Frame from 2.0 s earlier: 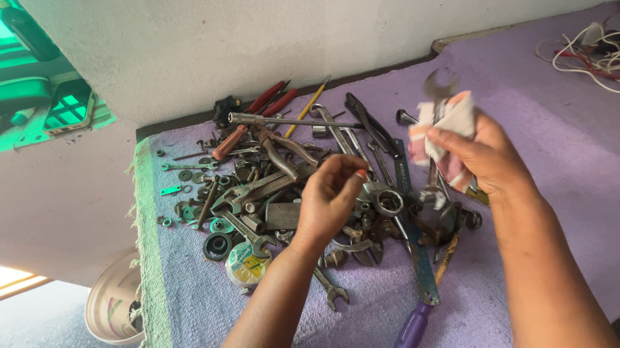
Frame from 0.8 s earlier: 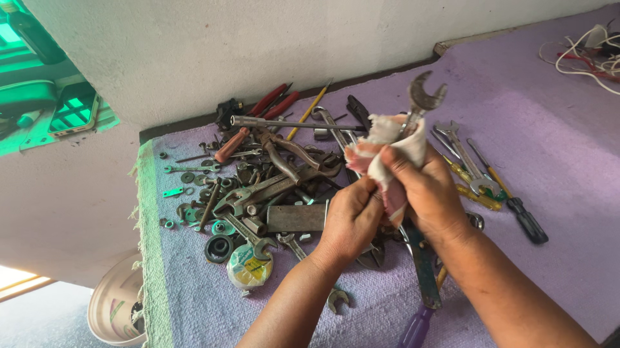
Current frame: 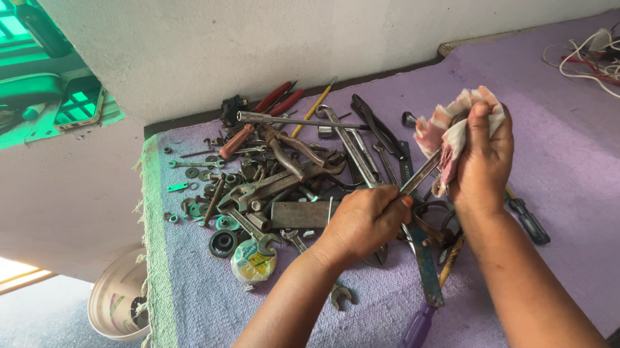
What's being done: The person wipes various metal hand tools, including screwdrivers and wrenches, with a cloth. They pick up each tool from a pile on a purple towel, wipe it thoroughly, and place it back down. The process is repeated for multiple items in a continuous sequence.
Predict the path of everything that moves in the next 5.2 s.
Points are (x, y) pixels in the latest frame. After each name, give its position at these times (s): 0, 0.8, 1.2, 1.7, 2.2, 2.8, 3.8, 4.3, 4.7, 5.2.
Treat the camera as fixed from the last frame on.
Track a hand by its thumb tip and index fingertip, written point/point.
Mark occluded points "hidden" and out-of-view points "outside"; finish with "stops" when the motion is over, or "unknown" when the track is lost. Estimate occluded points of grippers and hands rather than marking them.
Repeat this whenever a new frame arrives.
white and pink cloth: (453, 130) (461, 155) (448, 130) (460, 132) (351, 215) (346, 264) (352, 227) (371, 216) (440, 154) (468, 167)
large open-ended steel wrench: (426, 171) (432, 176) (435, 162) (469, 142) (360, 172) (298, 194) (331, 168) (341, 163) (429, 112) (468, 150)
left hand: (409, 203)/(403, 213) (389, 203)/(374, 213) (407, 192)/(397, 214) (415, 189)/(412, 213) (325, 141)/(357, 147) (256, 146)/(286, 145) (321, 144)/(342, 141) (318, 142)/(336, 138) (357, 165)/(365, 156) (338, 170)/(344, 157)
right hand: (485, 110)/(473, 99) (467, 123)/(456, 136) (502, 108)/(461, 95) (482, 109)/(452, 98) (354, 185)/(331, 185) (326, 253)/(323, 250) (355, 189)/(342, 209) (353, 196)/(350, 184) (435, 131)/(437, 127) (470, 150)/(481, 146)

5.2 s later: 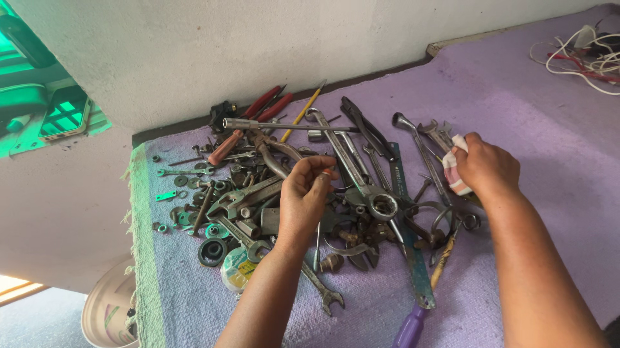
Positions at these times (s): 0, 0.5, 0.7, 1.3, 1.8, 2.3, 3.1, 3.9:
white and pink cloth: (456, 166) (399, 182) (398, 183) (397, 179) (414, 175) (395, 156) (413, 146) (427, 151)
large open-ended steel wrench: (452, 151) (439, 152) stops
small open-ended steel wrench: (380, 172) (380, 172) (380, 172) (381, 169) (386, 154) (316, 120) (407, 134) (408, 163)
long steel ring spanner: (346, 158) (342, 158) (339, 157) (339, 153) (332, 154) stops
left hand: (327, 175)/(332, 161) (387, 199)/(379, 188) (377, 187)/(372, 187) (362, 175)/(368, 188) (350, 172)/(358, 178) (347, 172)/(356, 173) (388, 203)/(379, 200) (399, 208)/(382, 211)
right hand: (458, 150)/(468, 146) (385, 172)/(398, 168) (382, 186)/(394, 170) (380, 189)/(389, 179) (395, 173)/(399, 173) (432, 119)/(388, 123) (431, 119)/(413, 111) (469, 121)/(434, 121)

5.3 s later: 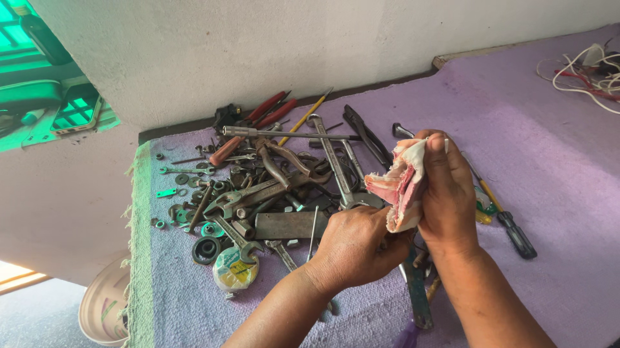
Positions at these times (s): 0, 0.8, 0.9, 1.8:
white and pink cloth: (402, 182) (390, 189) (393, 193) (367, 236)
small open-ended steel wrench: (404, 198) (401, 180) (397, 180) (313, 173)
left hand: (402, 242)/(394, 232) (375, 216)/(385, 204) (345, 187)/(354, 181) (319, 163)/(322, 155)
right hand: (446, 140)/(414, 146) (414, 155)/(395, 151) (404, 160)/(390, 154) (345, 213)/(349, 199)

